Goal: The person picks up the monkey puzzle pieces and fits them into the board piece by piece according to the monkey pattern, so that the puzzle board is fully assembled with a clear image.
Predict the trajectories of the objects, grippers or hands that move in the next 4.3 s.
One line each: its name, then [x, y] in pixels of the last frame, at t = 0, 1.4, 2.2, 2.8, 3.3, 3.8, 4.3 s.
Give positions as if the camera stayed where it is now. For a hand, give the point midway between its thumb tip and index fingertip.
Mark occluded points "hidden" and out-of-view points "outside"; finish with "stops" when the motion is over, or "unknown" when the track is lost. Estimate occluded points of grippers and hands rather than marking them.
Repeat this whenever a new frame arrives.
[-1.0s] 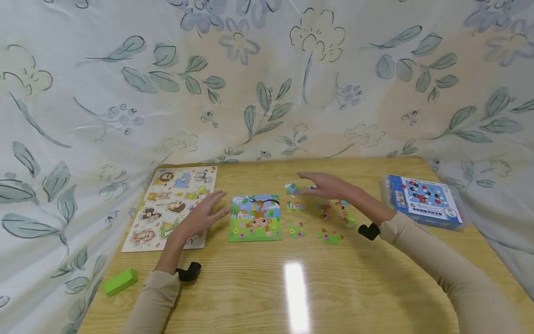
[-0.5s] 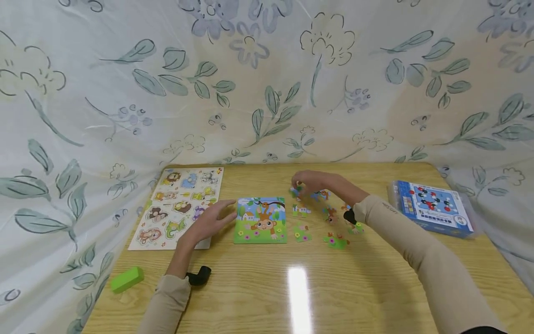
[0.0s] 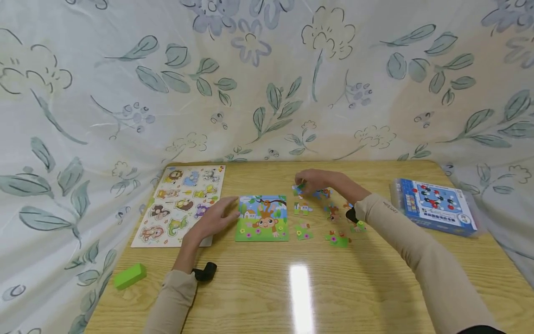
blue puzzle piece with green leaves: [298, 189] [295, 187] [278, 182] [253, 203] [246, 201] stops
right hand: [301, 192] [299, 190] [281, 184] [256, 202] [253, 208] stops

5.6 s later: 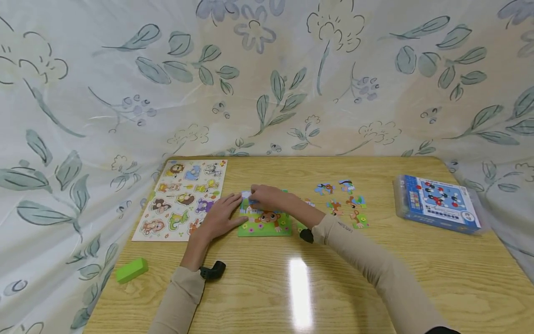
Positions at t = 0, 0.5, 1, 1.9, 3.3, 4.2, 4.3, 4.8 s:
right hand: [252, 207] [258, 190] [309, 176] [324, 185] [322, 189] stops

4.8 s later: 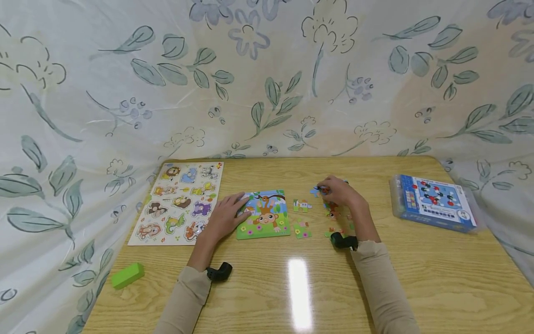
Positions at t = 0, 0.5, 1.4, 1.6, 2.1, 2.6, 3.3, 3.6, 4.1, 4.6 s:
blue puzzle piece with branch and monkey tail: [319, 190] [317, 190] [311, 185] [309, 185] [288, 192] [262, 197] stops
right hand: [322, 192] [321, 191] [317, 191] [316, 191] [293, 197] [268, 203] [264, 202] [265, 202] [263, 204] [259, 204]

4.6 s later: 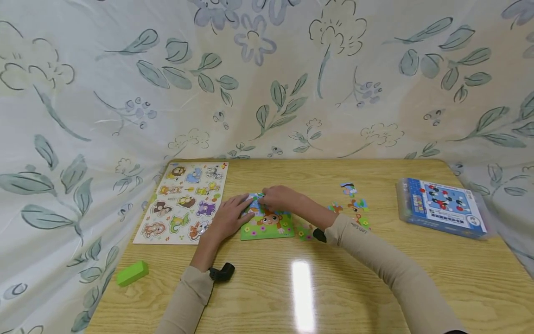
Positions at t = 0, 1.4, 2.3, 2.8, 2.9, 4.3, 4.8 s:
right hand: [263, 206] [267, 204] [346, 182] [350, 189] [349, 190] [349, 196] [347, 191]

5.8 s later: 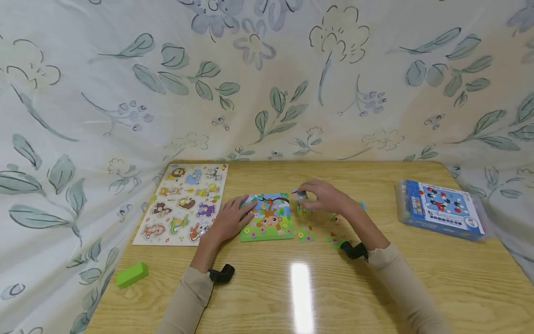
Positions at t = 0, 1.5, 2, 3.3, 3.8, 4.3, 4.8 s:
blue puzzle piece with curved branch tip: [300, 195] [280, 199] stops
right hand: [301, 199] [281, 205] stops

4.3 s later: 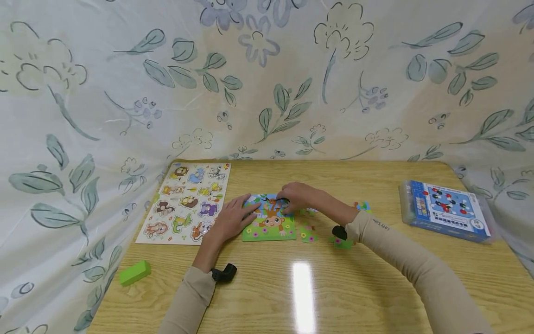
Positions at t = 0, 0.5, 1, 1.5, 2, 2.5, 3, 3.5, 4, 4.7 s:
right hand: [283, 208] [282, 208] [284, 212] [284, 211] [284, 212] [283, 212] [284, 213] [284, 215] [283, 213] [296, 204]

